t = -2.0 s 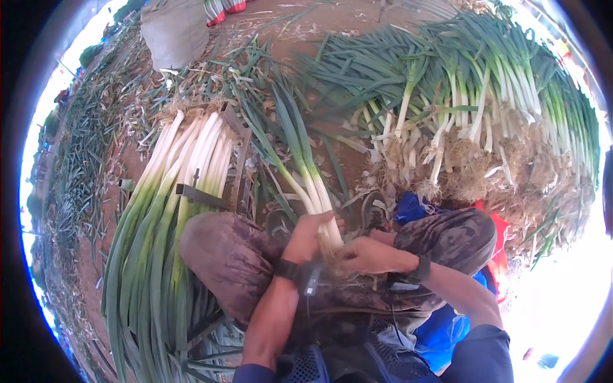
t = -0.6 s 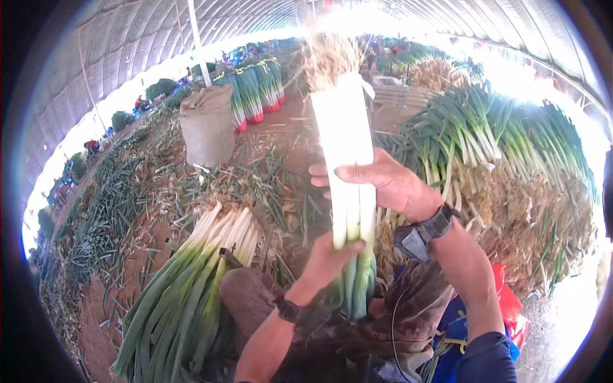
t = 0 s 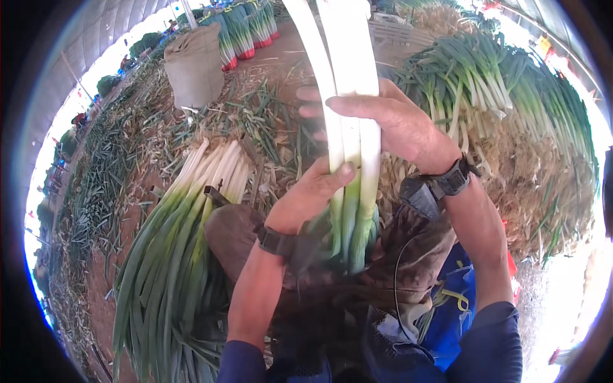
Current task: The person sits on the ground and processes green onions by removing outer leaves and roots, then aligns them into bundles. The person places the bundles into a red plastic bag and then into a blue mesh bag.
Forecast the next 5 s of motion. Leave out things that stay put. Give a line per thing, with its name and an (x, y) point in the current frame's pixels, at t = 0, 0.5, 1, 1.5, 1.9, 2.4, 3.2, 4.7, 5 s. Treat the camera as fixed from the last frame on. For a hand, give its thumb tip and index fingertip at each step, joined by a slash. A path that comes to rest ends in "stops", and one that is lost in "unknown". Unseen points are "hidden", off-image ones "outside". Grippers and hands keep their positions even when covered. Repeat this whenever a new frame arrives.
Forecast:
bunch of green onions: (352, 168) (342, 148) (211, 25) (158, 198) (178, 194) (180, 199) (182, 203) hidden hidden
onion leaf scraps: hidden hidden hidden hidden hidden (326, 193) (322, 222) (274, 189) hidden
left hand: (351, 167)/(365, 159) (369, 170)/(321, 123) (201, 25)/outside (158, 227)/(146, 195) (189, 212)/(171, 194) (172, 228)/(160, 208) (169, 223)/(159, 204) unknown
right hand: (338, 98)/(317, 85) (299, 43)/(292, 46) unknown

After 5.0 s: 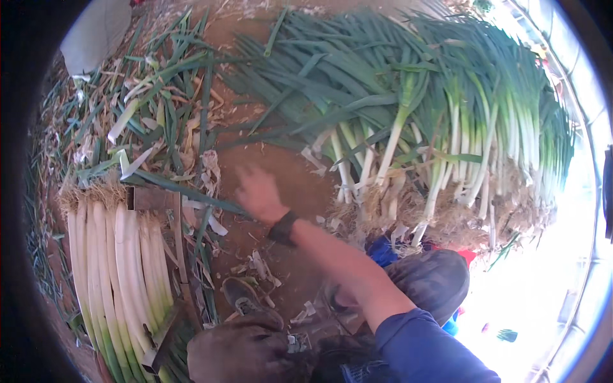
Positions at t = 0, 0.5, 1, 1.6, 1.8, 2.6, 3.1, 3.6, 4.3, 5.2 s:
long green onion: hidden hidden (461, 141) (457, 147) (435, 155) (304, 228) (299, 252) (325, 311) outside outside
long green onion: hidden hidden hidden hidden hidden (436, 175) (553, 230) (349, 299) outside outside
left hand: (134, 380)/(97, 353) (126, 372)/(95, 344) outside outside (360, 338)/(346, 316) (331, 293)/(322, 282) (329, 309)/(317, 293) (342, 353)/(340, 341) outside outside/(372, 377)
right hand: (243, 192)/(242, 170) (382, 163)/(380, 152) (445, 173)/(449, 173) (418, 209)/(426, 197) (394, 236)/(409, 212) (402, 231)/(399, 222) (544, 272)/(542, 260) (342, 381)/(337, 365) outside unknown

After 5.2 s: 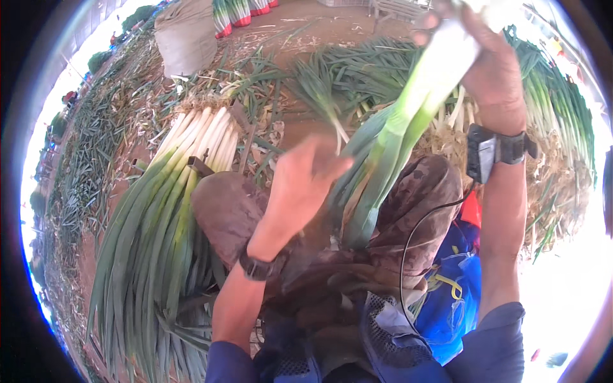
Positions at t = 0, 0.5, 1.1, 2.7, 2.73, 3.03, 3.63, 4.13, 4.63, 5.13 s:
long green onion: (404, 120) (444, 128) (398, 185) (135, 165) (138, 166) (164, 167) (165, 159) (157, 180) stops
long green onion: (417, 124) (457, 138) (401, 180) (141, 157) (144, 160) (162, 175) (167, 186) (164, 200) stops
dry outer onion leaf: hidden (379, 199) (338, 115) hidden hidden hidden hidden hidden hidden hidden
left hand: (353, 172)/(339, 161) (366, 220)/(359, 221) (205, 56)/(223, 55) (133, 172)/(130, 162) (138, 177)/(134, 167) (170, 185)/(162, 168) (190, 197)/(173, 173) (194, 195)/(181, 171) (158, 314)/(121, 263) (180, 321)/(130, 282)
right hand: (471, 10)/outside (538, 57)/(493, 3) (420, 125)/(369, 82) (272, 95)/(262, 100) (271, 108)/(263, 110) (259, 128)/(258, 130) (203, 130)/(206, 122) (193, 161)/(179, 150) (194, 157)/(182, 150) (195, 156)/(182, 149)

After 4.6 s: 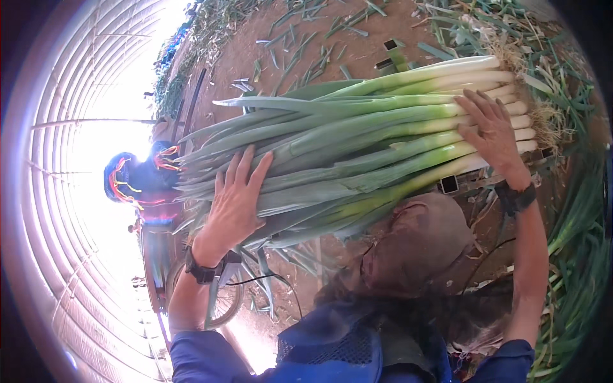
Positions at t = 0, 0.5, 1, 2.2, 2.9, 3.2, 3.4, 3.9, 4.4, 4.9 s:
flat metal clamp bar: hidden hidden hidden hidden hidden hidden hidden (334, 5) (441, 127) (411, 135)
left hand: (264, 221)/(268, 154) (277, 235)/(263, 169) (255, 227)/(264, 188) (321, 202)/(305, 138) (343, 66)/(335, 48) (372, 73)/(370, 70) (365, 85)/(377, 79) (351, 24)/(356, 28) (403, 234)/(455, 206) (439, 251)/(447, 241)
right hand: (461, 129)/(460, 98) (464, 128)/(461, 99) (463, 130)/(462, 99) (458, 136)/(459, 99) (436, 120)/(444, 86) (432, 121)/(438, 85) (429, 120)/(436, 86) (431, 119)/(437, 87) (430, 114)/(437, 83) (430, 112)/(436, 83)

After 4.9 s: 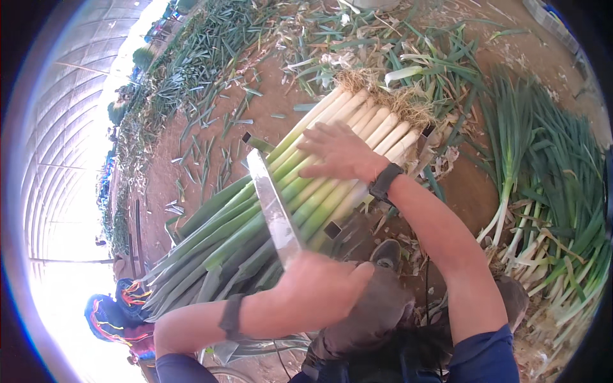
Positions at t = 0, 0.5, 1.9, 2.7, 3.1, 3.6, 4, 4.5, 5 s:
flat metal clamp bar: (275, 211) (281, 276) (292, 199) (292, 181) (296, 183) (363, 258) (334, 342) (301, 309) (315, 229)
metal rack end bracket: (427, 134) (427, 134) (427, 134) (427, 134) (427, 134) (427, 134) (427, 134) (427, 134) (446, 202)
left hand: (355, 287)/(358, 275) (364, 268)/(360, 263) (357, 295)/(356, 293) (367, 278)/(371, 271) (357, 273)/(361, 268) (375, 263)/(367, 256) (374, 287)/(372, 277) (365, 289)/(369, 284) (350, 315)/(363, 299)
right hand: (304, 174)/(303, 143) (366, 181)/(367, 163) (364, 188)/(357, 186) (316, 215)/(315, 235) (294, 214)/(295, 228) (504, 233)/(506, 216) (515, 298)/(524, 278) (560, 238)/(546, 207) (448, 188)/(437, 190)

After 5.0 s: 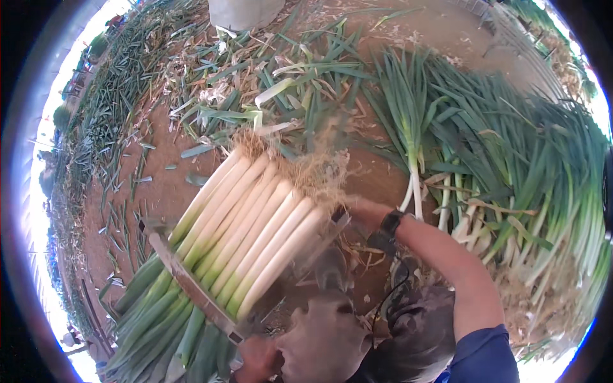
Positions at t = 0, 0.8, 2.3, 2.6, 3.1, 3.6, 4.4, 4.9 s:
flat metal clamp bar: (194, 290) (192, 285) (203, 332) (212, 336) (197, 330) stops
metal rack end bracket: (337, 216) (310, 155) (484, 160) stops
red plastic bag: (488, 344) (488, 344) (488, 344) (488, 344) (488, 348) (489, 341) outside (453, 381)
left hand: (281, 352)/(284, 335) (288, 361)/(286, 336) (246, 279)/(261, 274) (239, 281)/(243, 271) (223, 281)/(223, 271) outside outside outside
right hand: (336, 201)/(328, 203) (348, 178)/(333, 178) unknown

